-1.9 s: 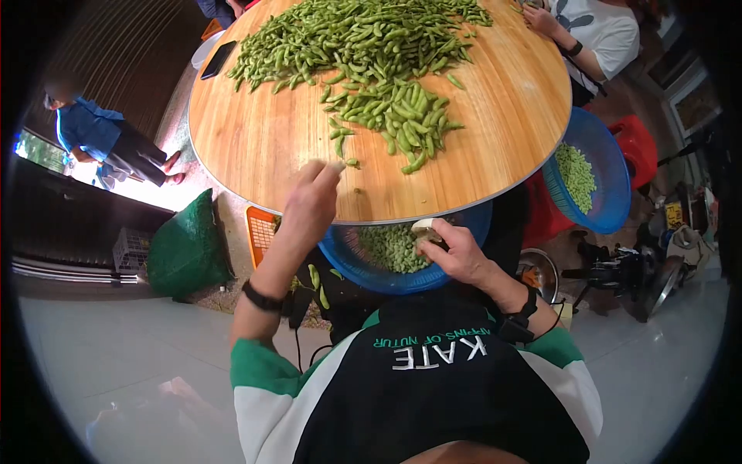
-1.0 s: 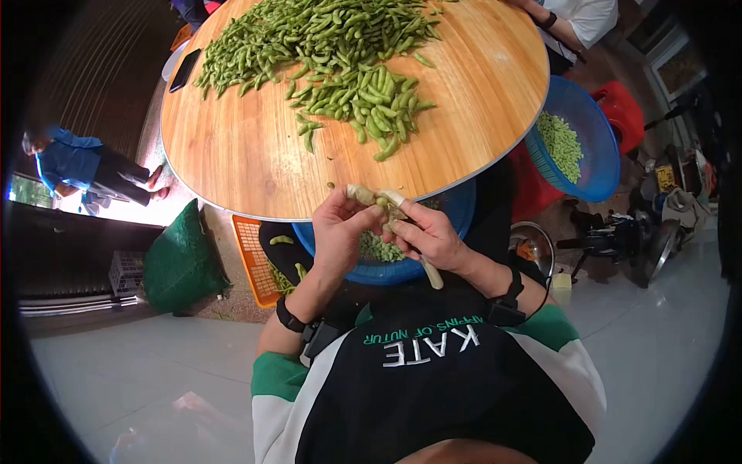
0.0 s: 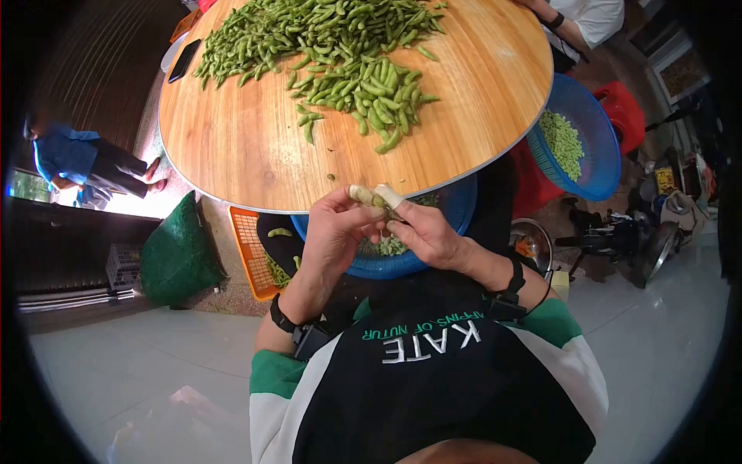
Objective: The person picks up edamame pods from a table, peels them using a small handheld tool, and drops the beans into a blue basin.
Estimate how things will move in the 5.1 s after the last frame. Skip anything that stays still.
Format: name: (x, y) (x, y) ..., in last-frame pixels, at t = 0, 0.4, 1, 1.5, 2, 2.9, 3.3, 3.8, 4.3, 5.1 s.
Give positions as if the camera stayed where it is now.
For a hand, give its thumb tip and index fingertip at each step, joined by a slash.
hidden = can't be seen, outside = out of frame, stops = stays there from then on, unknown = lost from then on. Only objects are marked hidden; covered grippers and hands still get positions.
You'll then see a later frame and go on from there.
small knife with cream handle: (438, 264) (440, 260) (440, 259) (440, 259) (408, 219) (406, 222) (448, 243) (441, 249) (437, 250) (436, 257)
green edamame pod: (379, 203) (376, 205) (376, 217) (389, 224) (386, 224) hidden hidden hidden hidden hidden
green edamame pod: (388, 144) (388, 144) (388, 144) (388, 144) (388, 144) (388, 144) (395, 156) (404, 174) (400, 181) (396, 184)
left hand: (376, 210)/(375, 197) (373, 215)/(371, 204) (377, 222)/(376, 210) (383, 227)/(384, 220) (378, 228)/(383, 222) (338, 190)/(336, 179) (384, 152)/(382, 141) (393, 182)/(390, 176) (388, 188)/(382, 178) (385, 199)/(386, 183)
right hand: (392, 224)/(381, 185) (397, 224)/(375, 200) (397, 230)/(372, 208) (405, 232)/(378, 213) (395, 232)/(390, 216) (397, 240)/(396, 227) (426, 190)/(411, 175) (420, 194)/(398, 180) (412, 201)/(392, 181) (413, 199)/(394, 193)

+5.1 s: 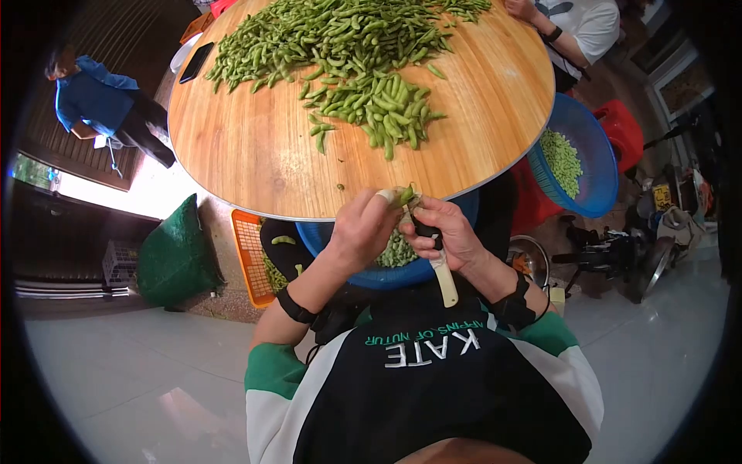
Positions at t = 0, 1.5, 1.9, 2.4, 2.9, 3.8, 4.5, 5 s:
small knife with cream handle: (441, 267) (455, 266) (426, 233) (429, 233) (443, 269) (442, 279) (447, 270) (443, 276)
green edamame pod: (405, 196) (413, 226) (409, 233) (408, 237) (408, 218) (400, 224) (396, 221) (402, 215)
left hand: (394, 210)/(396, 194) (411, 235)/(408, 227) (403, 237)/(400, 232) (402, 243)/(407, 235) (399, 224)/(403, 213) (393, 228)/(398, 224) (402, 230)/(399, 219) (396, 225)/(392, 211)
right hand: (420, 211)/(402, 204) (424, 227)/(424, 228) (411, 243)/(418, 236) (413, 246)/(421, 241) (420, 228)/(418, 226) (415, 240)/(397, 221) (418, 226)/(402, 218) (417, 226)/(400, 221)

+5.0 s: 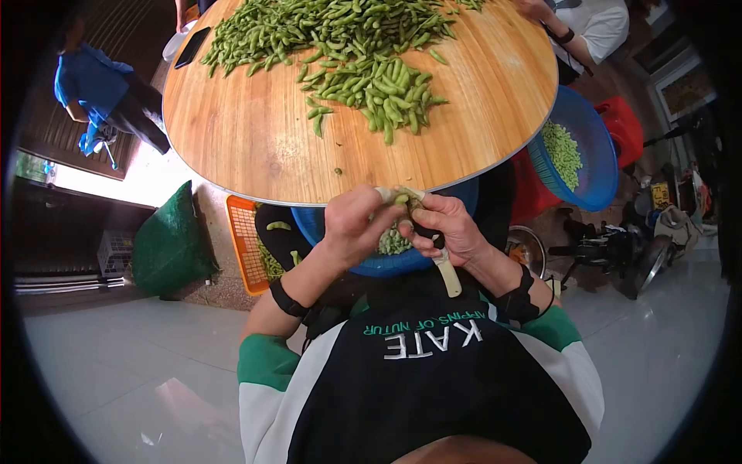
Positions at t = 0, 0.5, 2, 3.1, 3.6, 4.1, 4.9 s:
small knife with cream handle: (444, 264) (426, 202) (448, 246) (451, 249) (447, 251) (444, 254) (429, 188)
green edamame pod: hidden hidden hidden (418, 164) (413, 173) (406, 179) (407, 191)
left hand: (396, 211)/(392, 197) (392, 204)/(398, 198) (361, 113)/(376, 103) (402, 170)/(406, 169) (392, 172)/(402, 168) (401, 195)/(398, 179) (400, 208)/(398, 198)
right hand: (418, 213)/(400, 207) (411, 208)/(417, 184) (420, 206)/(409, 193) (435, 191)/(414, 183) (429, 193)/(408, 176) (426, 193)/(411, 186) (410, 201)/(418, 177)

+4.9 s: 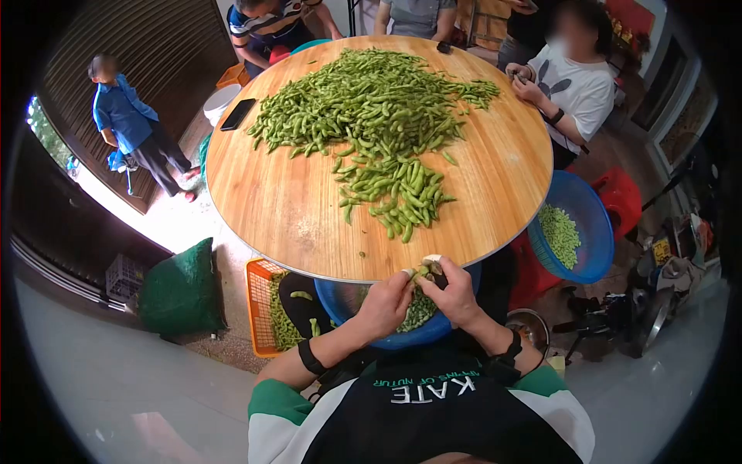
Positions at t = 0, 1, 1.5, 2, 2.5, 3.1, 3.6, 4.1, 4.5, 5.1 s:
small knife with cream handle: (436, 270) (423, 295) (430, 289) (449, 325) (448, 333) (443, 328) (421, 292) (439, 309) (454, 322) (453, 319)
green edamame pod: (419, 273) (410, 296) (416, 290) (415, 287) (404, 286) (408, 287) (407, 295) (406, 300) hidden hidden
left hand: (412, 285)/(411, 277) (408, 302)/(407, 298) (412, 297)/(414, 290) (407, 290)/(414, 289) (405, 291)/(406, 284) (403, 284)/(408, 283) (406, 298)/(407, 301) (398, 307)/(396, 295) (302, 295)/(314, 286) (397, 238)/(410, 235)
right hand: (421, 280)/(428, 262) (422, 302)/(423, 286) (423, 298)/(426, 283) (426, 292)/(423, 284) (425, 291)/(409, 280) (421, 296)/(409, 279) (416, 298)/(418, 286) (414, 304)/(418, 294) (420, 295)/(418, 289) (440, 277)/(429, 273)

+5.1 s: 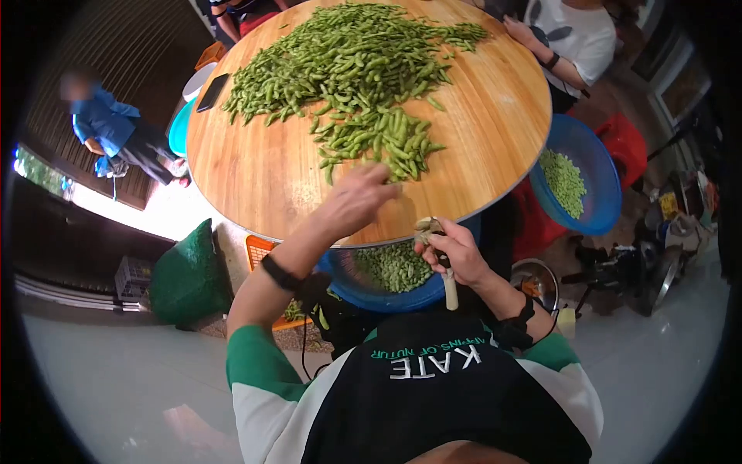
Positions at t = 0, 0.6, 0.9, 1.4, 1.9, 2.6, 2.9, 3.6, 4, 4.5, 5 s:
small knife with cream handle: (449, 282) (451, 274) (440, 286) (429, 282) (439, 292) (427, 231) (415, 242) (436, 281) (451, 281) (454, 275) (442, 260)
green edamame pod: (404, 196) (416, 205) (408, 223) (400, 226) (401, 234) (404, 232) (404, 249) (398, 247) hidden hidden hidden
left hand: (380, 196)/(395, 192) (407, 208)/(407, 209) (400, 226)/(403, 225) (388, 227)/(393, 221) (393, 242)/(391, 227) (392, 237)/(397, 240) (398, 260)/(397, 257) (388, 258)/(384, 245) (340, 216)/(347, 207) (350, 166)/(350, 161) (368, 150)/(367, 143)
right hand: (431, 236)/(419, 233) (437, 225)/(424, 200) (423, 242)/(405, 217) (408, 245)/(394, 221) (415, 248)/(397, 233) (414, 245)/(411, 227) (411, 245)/(413, 230) (409, 261)/(409, 252) (416, 249)/(412, 243) (433, 228)/(422, 225) (424, 209)/(412, 204)

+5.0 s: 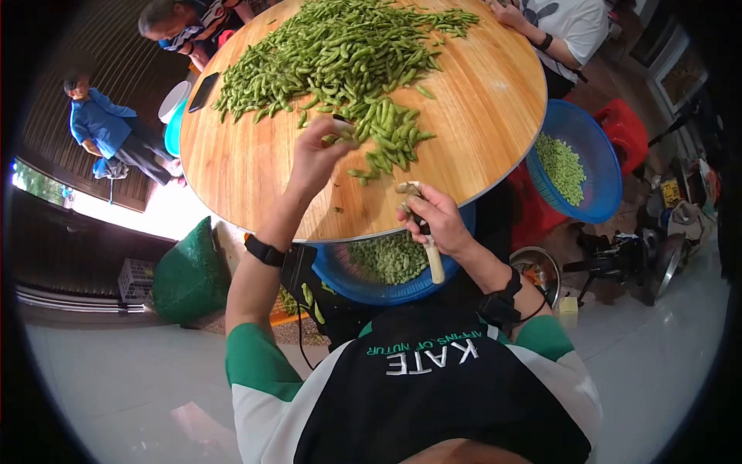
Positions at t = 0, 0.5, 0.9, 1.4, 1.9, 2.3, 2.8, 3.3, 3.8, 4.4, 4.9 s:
small knife with cream handle: (431, 252) (432, 263) (421, 274) (426, 278) (430, 281) (408, 215) (396, 240) (400, 238) (427, 272) stops
green edamame pod: (333, 138) (386, 210) (382, 214) (384, 222) (388, 216) (393, 221) (388, 251) (389, 249) hidden hidden hidden
left hand: (352, 142)/(350, 135) (381, 217)/(386, 207) (374, 225)/(376, 222) (372, 228)/(377, 223) (382, 230)/(376, 223) (382, 232)/(383, 231) (385, 259)/(385, 253) (389, 261)/(384, 251) (340, 199)/(346, 188) (388, 212)/(392, 213) (377, 219)/(382, 216)
right hand: (411, 200)/(399, 195) (404, 217)/(386, 203) (396, 233)/(378, 214) (402, 234)/(381, 221) (408, 228)/(388, 221) (395, 231)/(400, 207) (398, 248)/(397, 235) (399, 244)/(399, 231) (390, 244)/(392, 238) (411, 219)/(396, 196) (400, 233)/(384, 208)

